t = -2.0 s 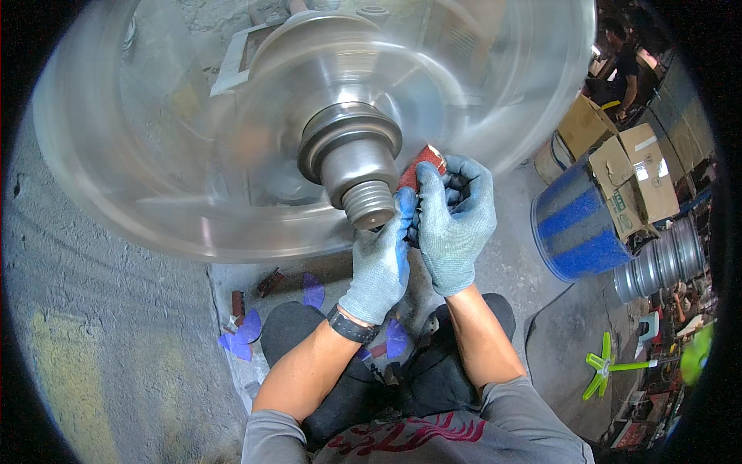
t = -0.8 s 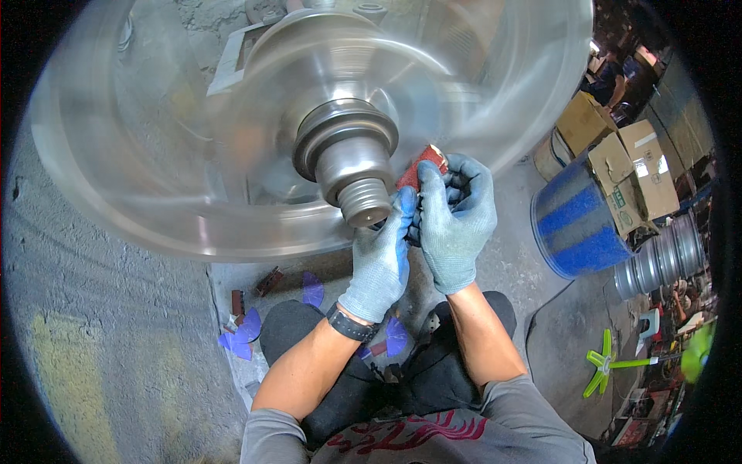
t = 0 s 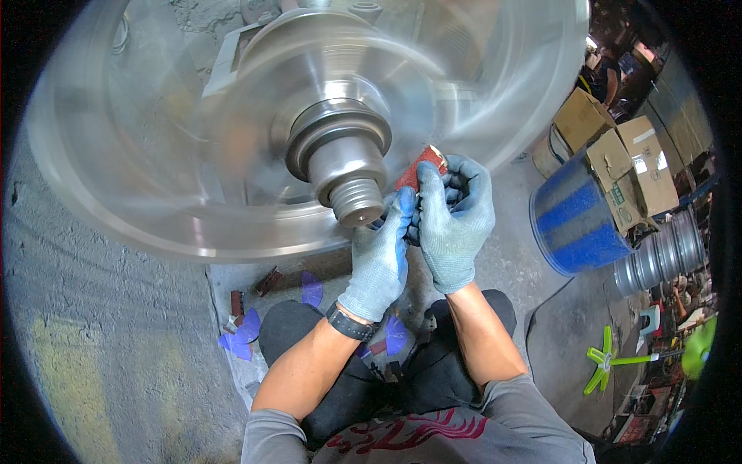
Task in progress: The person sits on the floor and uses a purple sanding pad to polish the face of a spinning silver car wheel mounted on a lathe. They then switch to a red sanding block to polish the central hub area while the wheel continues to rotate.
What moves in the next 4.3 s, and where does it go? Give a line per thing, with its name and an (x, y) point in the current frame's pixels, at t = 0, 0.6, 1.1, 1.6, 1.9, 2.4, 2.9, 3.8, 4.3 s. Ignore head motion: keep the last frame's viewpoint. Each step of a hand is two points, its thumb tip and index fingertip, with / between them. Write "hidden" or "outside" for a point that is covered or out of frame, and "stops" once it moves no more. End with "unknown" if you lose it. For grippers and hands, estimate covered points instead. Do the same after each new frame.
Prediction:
red sanding block: (419, 171) (422, 173) (425, 174) (426, 176) (428, 178) (431, 179) (433, 181) (429, 180) (424, 177)
left hand: (409, 217)/(406, 181) (413, 204)/(420, 196) (408, 200)/(422, 195) (410, 202)/(424, 200) (410, 197)/(425, 199) (410, 200)/(426, 202) (413, 200)/(428, 205) (411, 202)/(426, 203) (408, 200)/(418, 200)
right hand: (424, 169)/(444, 162) (427, 173)/(445, 164) (430, 174)/(447, 166) (431, 175)/(448, 168) (433, 176)/(449, 171) (435, 178)/(449, 173) (438, 179)/(452, 175) (435, 178)/(448, 174) (429, 175)/(445, 171)

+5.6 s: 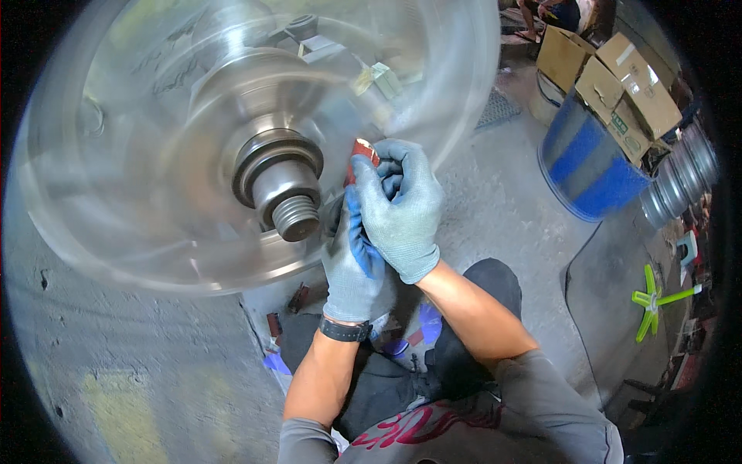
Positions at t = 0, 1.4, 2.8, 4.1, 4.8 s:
red sanding block: (359, 165) (379, 170) (387, 169) (369, 162) (366, 160)
left hand: (374, 210)/(365, 183) (365, 200)/(387, 189) (376, 194)/(390, 197) (361, 198)/(371, 183) (373, 203)/(374, 186)
right hand: (358, 162)/(373, 154) (380, 170)/(395, 158) (389, 165)/(403, 157) (370, 159)/(385, 149) (366, 157)/(379, 149)

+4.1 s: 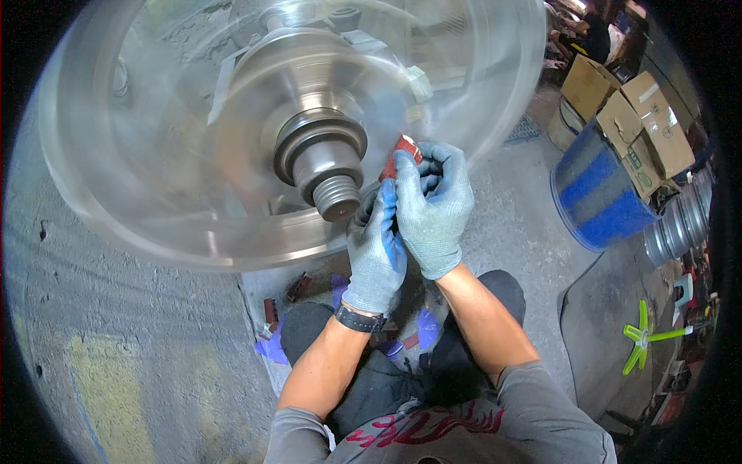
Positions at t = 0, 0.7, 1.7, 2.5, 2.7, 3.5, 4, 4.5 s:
red sanding block: (399, 160) (396, 157) (402, 161) (406, 164) (410, 166) (415, 167) stops
left hand: (387, 194)/(397, 181) (396, 201)/(398, 184) (389, 194)/(402, 186) (406, 218)/(393, 187) (396, 193)/(407, 192) (400, 193)/(409, 194) (398, 196)/(413, 191) (405, 192)/(416, 193)
right hand: (401, 157)/(416, 150) (398, 155)/(411, 148) (405, 157)/(419, 150) (411, 161)/(426, 152) (413, 162)/(428, 154) (418, 164)/(431, 159) (421, 165)/(434, 161) (424, 166)/(437, 160)

